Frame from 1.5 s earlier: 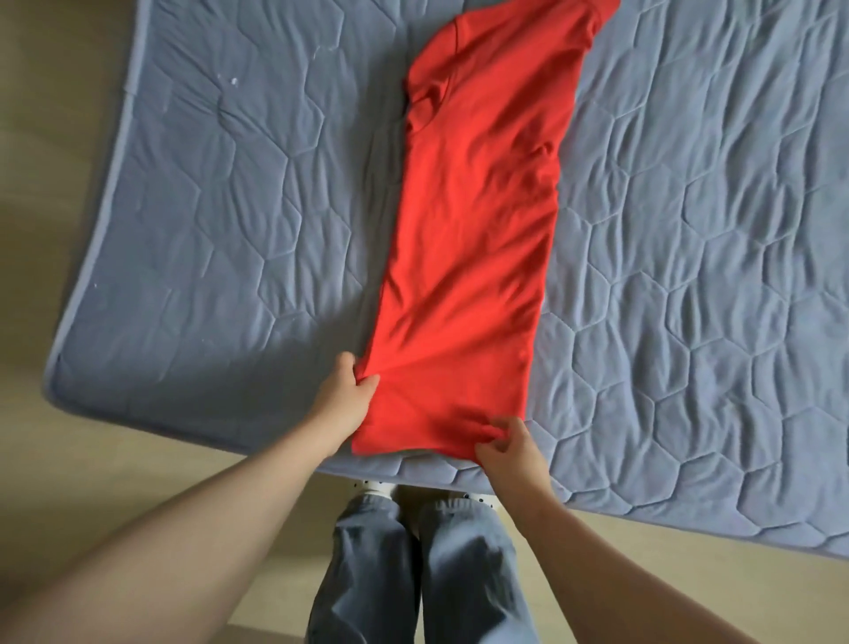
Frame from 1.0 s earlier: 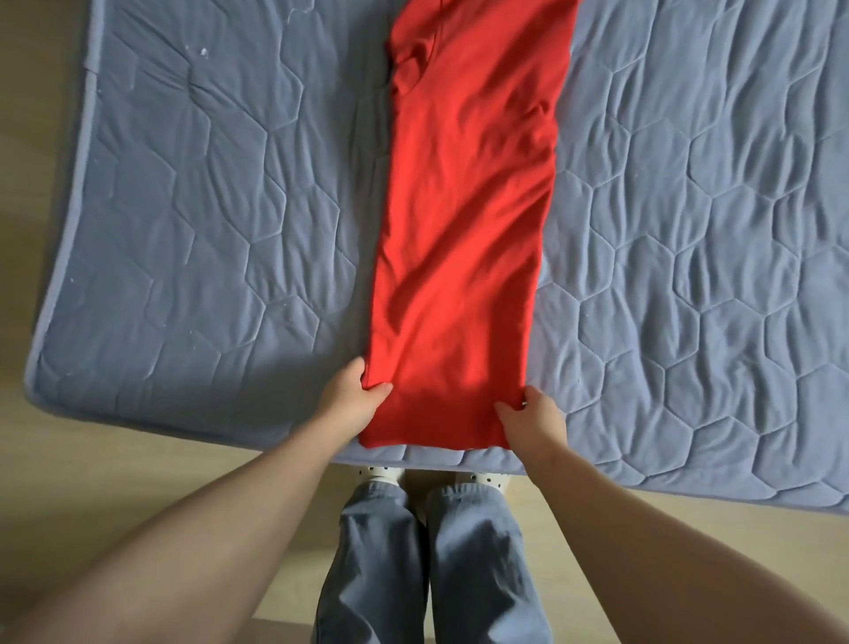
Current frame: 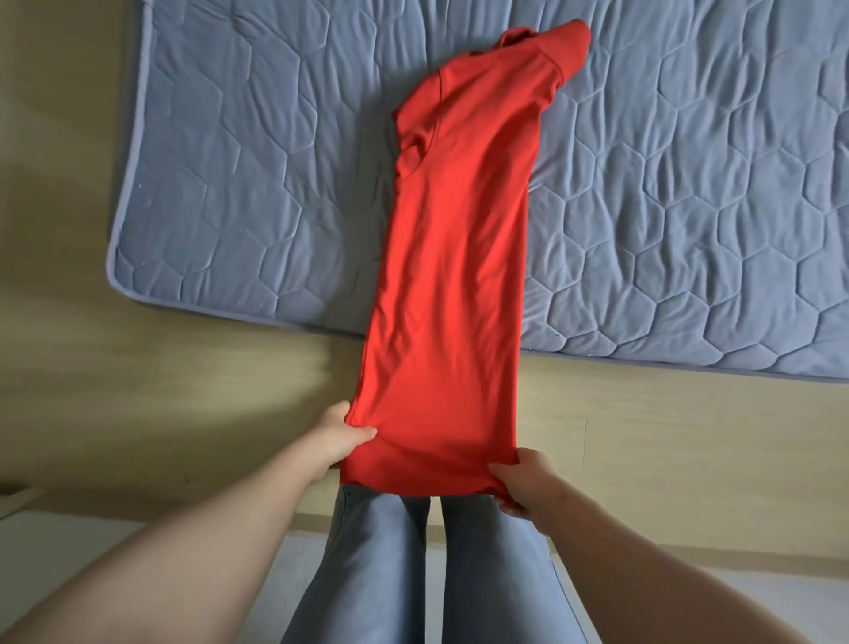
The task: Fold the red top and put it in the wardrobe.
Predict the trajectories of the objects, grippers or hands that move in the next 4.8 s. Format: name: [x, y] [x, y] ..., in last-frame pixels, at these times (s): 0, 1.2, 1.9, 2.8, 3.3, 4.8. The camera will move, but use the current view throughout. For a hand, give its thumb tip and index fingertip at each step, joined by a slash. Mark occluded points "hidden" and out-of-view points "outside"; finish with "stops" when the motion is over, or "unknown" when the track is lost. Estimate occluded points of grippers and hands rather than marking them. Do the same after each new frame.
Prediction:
red top: [454, 266] [474, 117] [473, 128] [477, 126] [492, 7] [476, 210]
left hand: [375, 431]/[370, 417] [428, 118]/[401, 90] [440, 68]/[434, 62] [443, 112]/[422, 133] outside [426, 179]/[397, 211]
right hand: [495, 469]/[492, 466] [526, 141]/[552, 143] [538, 54]/[546, 48] [504, 119]/[512, 131] outside [520, 181]/[532, 206]

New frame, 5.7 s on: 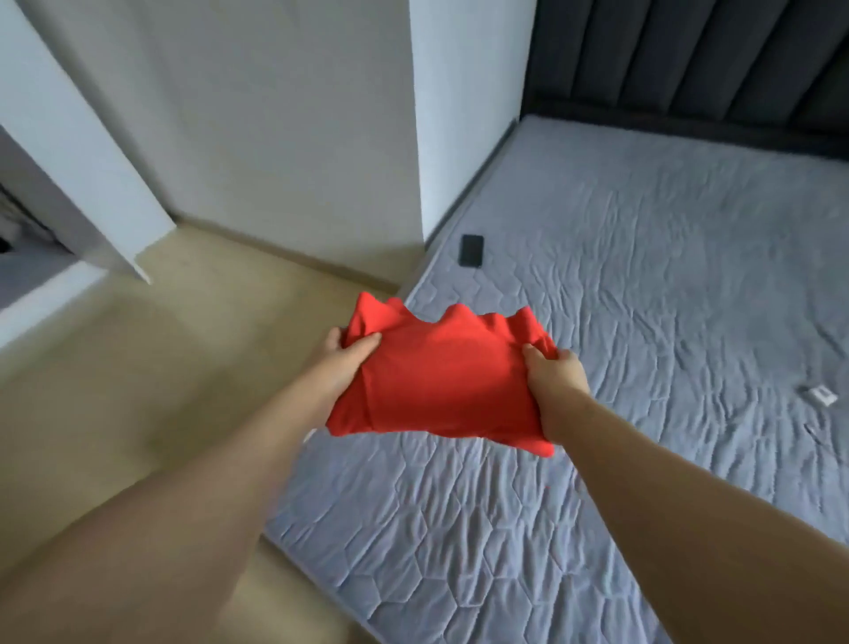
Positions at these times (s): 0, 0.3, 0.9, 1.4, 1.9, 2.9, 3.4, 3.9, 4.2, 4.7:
red top: [444, 378] [267, 222] outside outside outside outside outside outside outside outside
left hand: [379, 331]/[364, 331] [132, 158]/[133, 179] outside outside outside outside outside outside outside outside
right hand: [527, 342]/[537, 352] [372, 150]/[416, 139] outside outside outside outside outside outside outside outside

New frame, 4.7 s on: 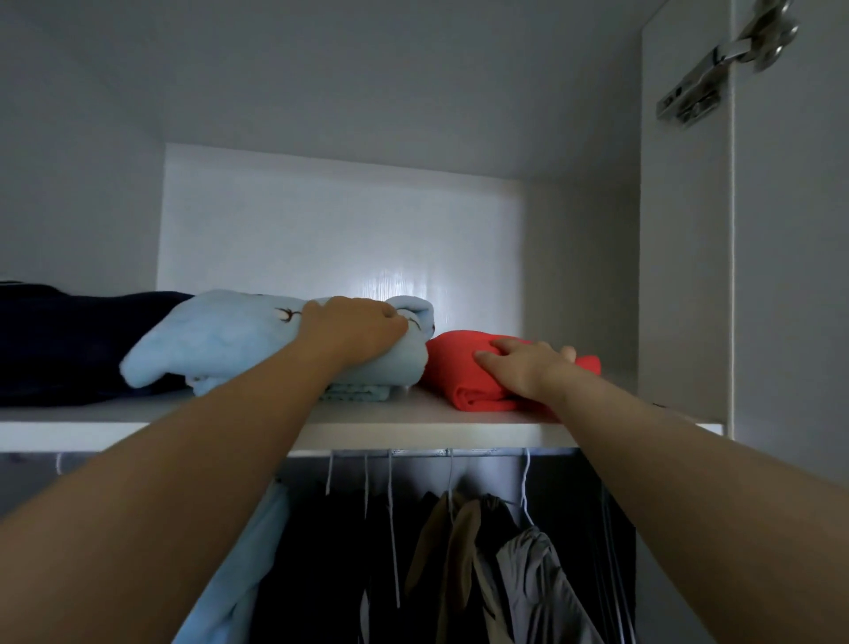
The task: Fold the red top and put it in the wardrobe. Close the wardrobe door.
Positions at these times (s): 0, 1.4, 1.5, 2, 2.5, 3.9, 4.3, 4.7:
white wardrobe door with black knob: [796, 332] [796, 332] [796, 332] [796, 332] [796, 332] [796, 332] [796, 332] outside
left hand: [396, 309]/[397, 319] [361, 366]/[366, 358] [338, 414]/[345, 404] unknown
right hand: [473, 349]/[490, 339] [498, 411]/[512, 369] [507, 467]/[519, 404] unknown

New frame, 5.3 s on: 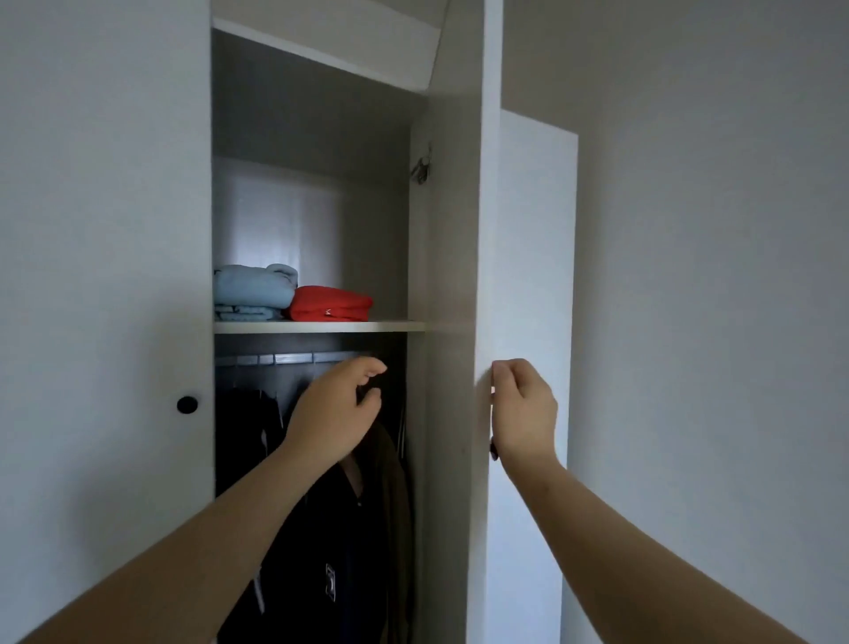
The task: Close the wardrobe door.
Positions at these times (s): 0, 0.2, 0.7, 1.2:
white wardrobe door with black knob: [458, 392] [400, 387] [344, 376] [337, 376]
left hand: [374, 385]/[385, 363] [291, 383]/[308, 359] [222, 392]/[166, 334] [220, 409]/[161, 358]
right hand: [500, 363]/[479, 376] [399, 396]/[392, 374] [258, 416]/[253, 421] [244, 396]/[240, 402]

